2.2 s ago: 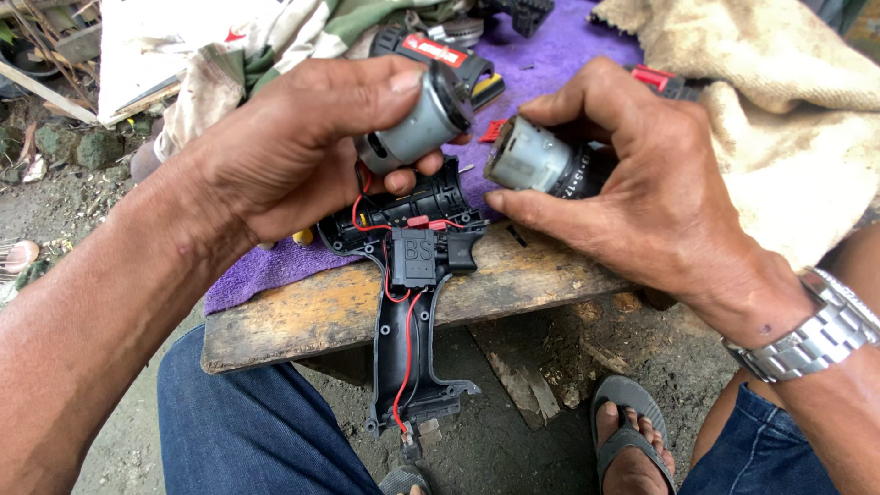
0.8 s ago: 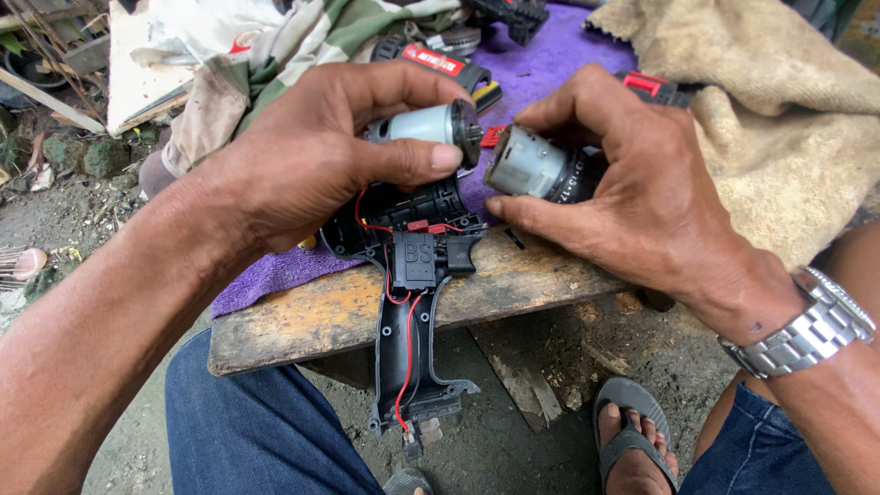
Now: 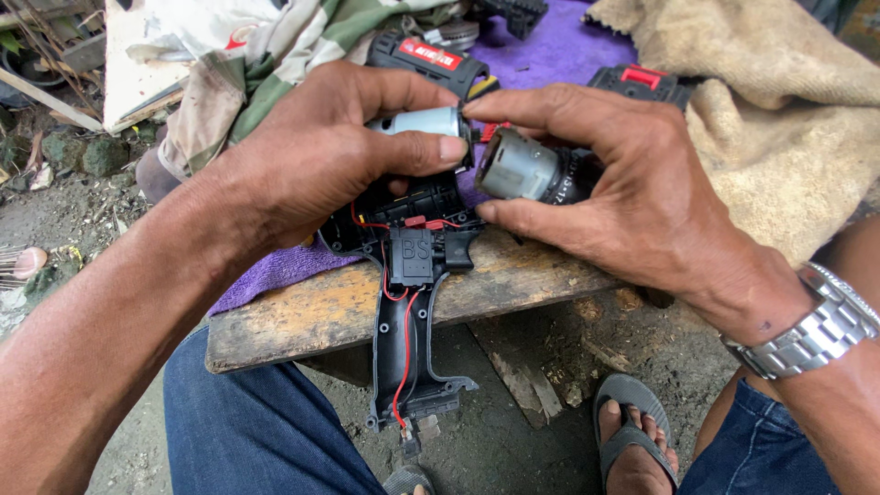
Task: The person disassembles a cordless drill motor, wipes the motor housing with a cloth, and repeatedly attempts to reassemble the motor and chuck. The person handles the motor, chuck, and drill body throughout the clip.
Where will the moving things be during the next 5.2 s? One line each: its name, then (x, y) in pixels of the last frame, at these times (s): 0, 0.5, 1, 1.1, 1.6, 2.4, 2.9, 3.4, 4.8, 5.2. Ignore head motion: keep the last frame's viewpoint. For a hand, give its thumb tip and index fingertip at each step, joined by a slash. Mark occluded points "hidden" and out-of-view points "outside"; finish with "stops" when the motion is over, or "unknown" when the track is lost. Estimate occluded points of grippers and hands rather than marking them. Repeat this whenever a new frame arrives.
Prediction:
silver cylindrical drill motor: (424, 133) (431, 126) (412, 118) (412, 118) (416, 114) (424, 123) (443, 137) (452, 139) (473, 126) (469, 129)
drill gearbox and black chuck assembly: (545, 172) (546, 166) (551, 161) (551, 160) (553, 140) (568, 122) (584, 110) (586, 100) (587, 95) (591, 83)
flat metal washer plate: (466, 136) (470, 120) (433, 99) (433, 99) (444, 95) (450, 106) (477, 118) (483, 121) (512, 120) (508, 150)
left hand: (455, 157)/(459, 120) (449, 140)/(471, 120) (400, 103)/(441, 96) (400, 107)/(437, 101) (432, 114)/(455, 80) (435, 115)/(463, 86) (458, 118)/(481, 125) (468, 116)/(475, 118) (504, 132)/(485, 108) (499, 124)/(485, 108)
right hand: (489, 215)/(477, 107) (493, 209)/(510, 80) (497, 199)/(513, 79) (501, 199)/(521, 83) (504, 183)/(534, 79) (511, 155)/(540, 52) (496, 164)/(530, 48) (500, 149)/(535, 41) (546, 130)/(561, 55) (541, 120)/(558, 41)

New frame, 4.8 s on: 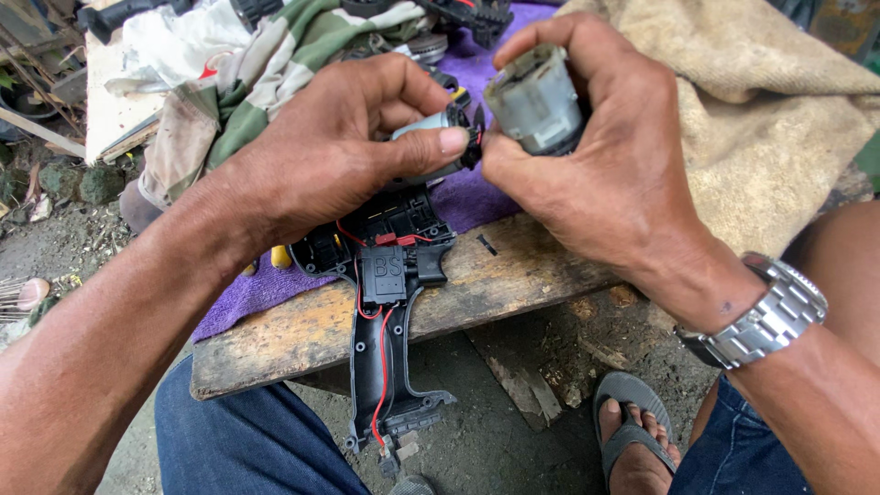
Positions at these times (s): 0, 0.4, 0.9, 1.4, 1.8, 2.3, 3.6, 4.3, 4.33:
silver cylindrical drill motor: (432, 144) (429, 148) (416, 139) (415, 144) hidden hidden (416, 158) stops
drill gearbox and black chuck assembly: (539, 107) (543, 95) (566, 90) (568, 86) (574, 82) (574, 90) (575, 91) (574, 103) (574, 104)
flat metal washer plate: (478, 132) (478, 162) (463, 184) (463, 184) (466, 180) (471, 116) (534, 16) (554, 40) (555, 41)
left hand: (463, 148)/(447, 124) (458, 140)/(448, 123) (432, 111)/(412, 121) (441, 156)/(395, 140) (454, 188)/(423, 140) (459, 111)/(456, 111) (522, 34)/outside (533, 20)/(530, 31) (532, 21)/(529, 33)
right hand: (503, 144)/(510, 71) (498, 134)/(508, 56) (514, 115)/(534, 48) (515, 123)/(530, 50) (524, 123)/(539, 44) (500, 130)/(536, 54) (522, 120)/(564, 31) stops

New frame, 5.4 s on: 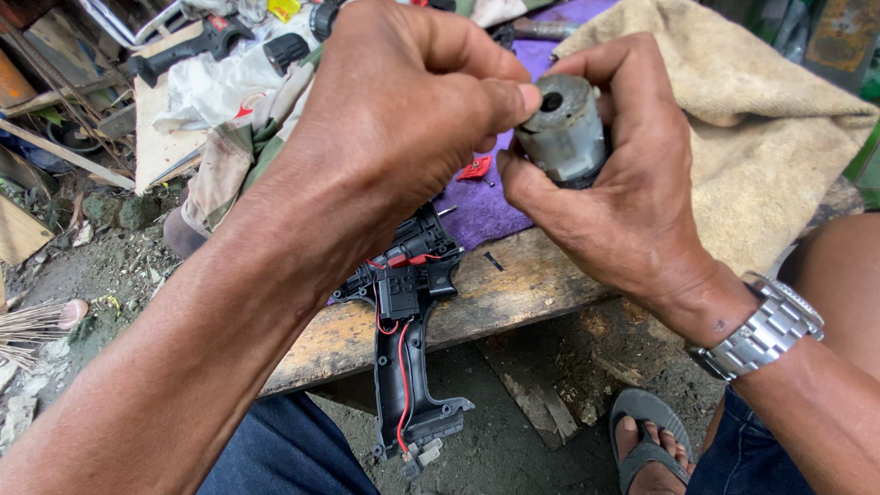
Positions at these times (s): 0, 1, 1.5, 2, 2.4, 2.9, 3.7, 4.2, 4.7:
drill gearbox and black chuck assembly: (567, 138) (572, 139) (574, 136) (580, 135) (564, 136) (548, 144) (547, 147) (549, 158) (537, 166)
flat metal washer plate: (553, 102) (556, 105) (561, 103) (565, 101) (546, 105) (528, 106) (521, 121) (526, 122) (506, 134)
left hand: (526, 99)/(520, 99) (516, 98)/(512, 118) (521, 93)/(524, 104) (507, 100)/(519, 104) (502, 108)/(513, 104) (512, 132)/(510, 111) (514, 157)/(499, 92) (503, 164)/(498, 146) (497, 175)/(485, 174)
right hand: (509, 150)/(559, 81) (514, 158)/(575, 83) (519, 152)/(578, 85) (527, 152)/(585, 88) (512, 163)/(579, 66) (488, 162)/(550, 89) (489, 168)/(558, 91) (489, 174)/(552, 104) (474, 177)/(533, 122)

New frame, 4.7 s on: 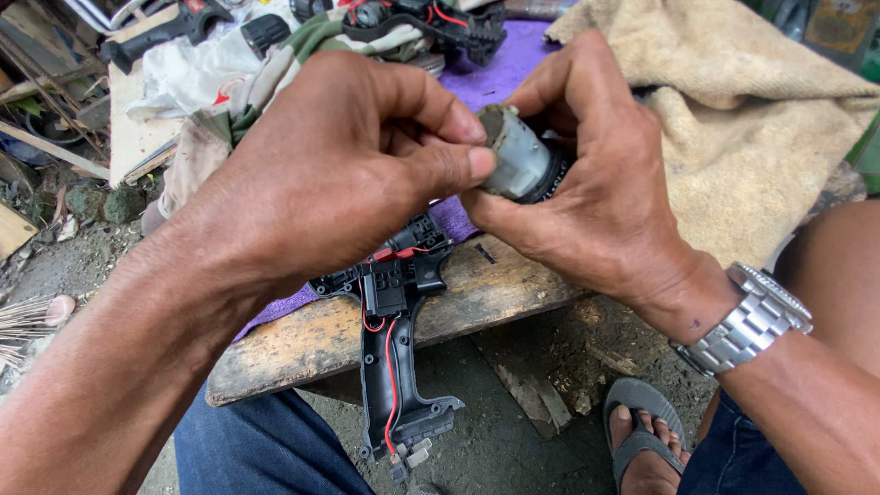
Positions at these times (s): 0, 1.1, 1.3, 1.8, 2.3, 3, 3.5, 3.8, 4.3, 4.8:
drill gearbox and black chuck assembly: (524, 159) (531, 162) (534, 143) (535, 131) (528, 117) (542, 117) (552, 111) (559, 111) (533, 128) (518, 134)
flat metal washer plate: (491, 127) (498, 130) (506, 117) (525, 62) (520, 81) (549, 31) hidden hidden hidden (484, 93)
left hand: (482, 170)/(471, 169) (490, 179)/(478, 159) (469, 147)/(457, 112) (462, 99)/(479, 70) (490, 112)/(504, 100) (480, 92)/(496, 65) (486, 61)/(517, 44) (494, 22)/(514, 55) (478, 30)/(458, 37) (463, 114)/(462, 73)
right hand: (459, 172)/(519, 113) (478, 184)/(537, 115) (473, 165)/(544, 96) (502, 116)/(524, 79) (496, 140)/(526, 66) (537, 73)/(528, 40) (598, 29)/(530, 53) (618, 15)/(538, 44) (575, 33)/(502, 48) (454, 166)/(469, 98)

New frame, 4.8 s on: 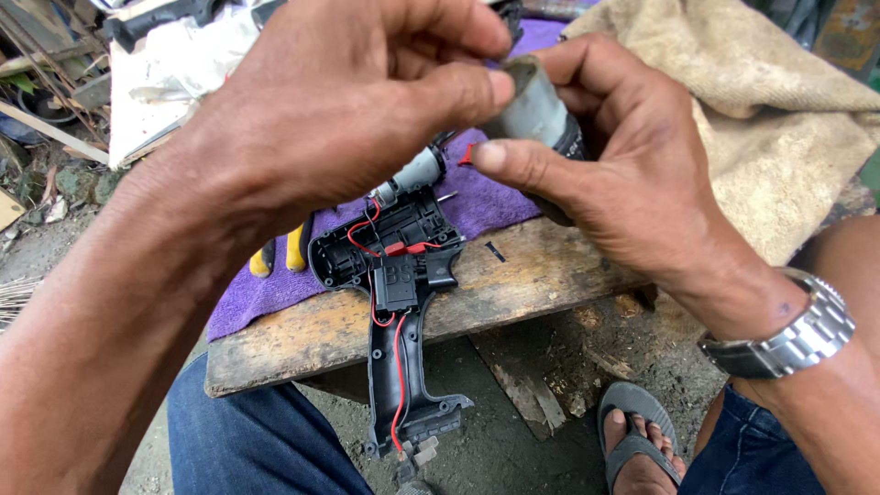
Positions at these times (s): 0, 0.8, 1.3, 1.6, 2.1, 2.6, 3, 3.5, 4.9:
silver cylindrical drill motor: (411, 173) (411, 173) (415, 165) (419, 169) (417, 159) (408, 154) (398, 170) (395, 183) (438, 176)
drill gearbox and black chuck assembly: (545, 127) (583, 149) (548, 161) (537, 179) (542, 170) (522, 157) (517, 175) (514, 185) (520, 150)
left hand: (491, 103)/(489, 61) (405, 150)/(386, 156) (433, 176)/(375, 193) (443, 181)/(389, 172) (427, 171)/(386, 175) (414, 175)/(409, 153) (418, 199)/(415, 138) (416, 221)/(429, 131) (430, 198)/(426, 134)
right hand: (477, 157)/(495, 87) (564, 63)/(544, 83) (497, 173)/(500, 131) (489, 213)/(494, 149) (508, 206)/(509, 153) (478, 226)/(471, 118) (480, 239)/(482, 137) (487, 236)/(476, 158) (450, 198)/(480, 150)

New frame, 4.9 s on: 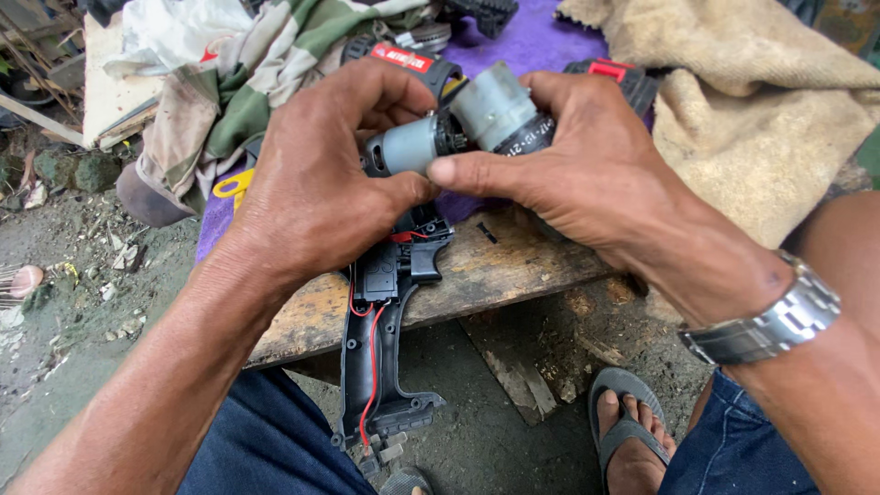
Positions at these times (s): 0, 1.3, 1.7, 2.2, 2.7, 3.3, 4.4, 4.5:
silver cylindrical drill motor: (414, 144) (434, 148) (436, 145) (406, 129) (387, 114) (390, 131) (394, 120) (395, 117)
drill gearbox and black chuck assembly: (512, 127) (542, 122) (542, 121) (551, 119) (534, 132) (542, 123) stops
left hand: (417, 177)/(413, 108) (412, 106)/(433, 95) (431, 195)/(434, 146) (412, 177)/(435, 130) (386, 171)/(416, 107) (393, 195)/(424, 112) (402, 181)/(435, 94) (408, 180)/(443, 95)
right hand: (437, 175)/(470, 127) (463, 155)/(494, 108) (465, 158)/(492, 103) (468, 159)/(496, 99) (464, 172)/(495, 123) (464, 153)/(482, 95) (475, 160)/(489, 97) (473, 158)/(490, 91)

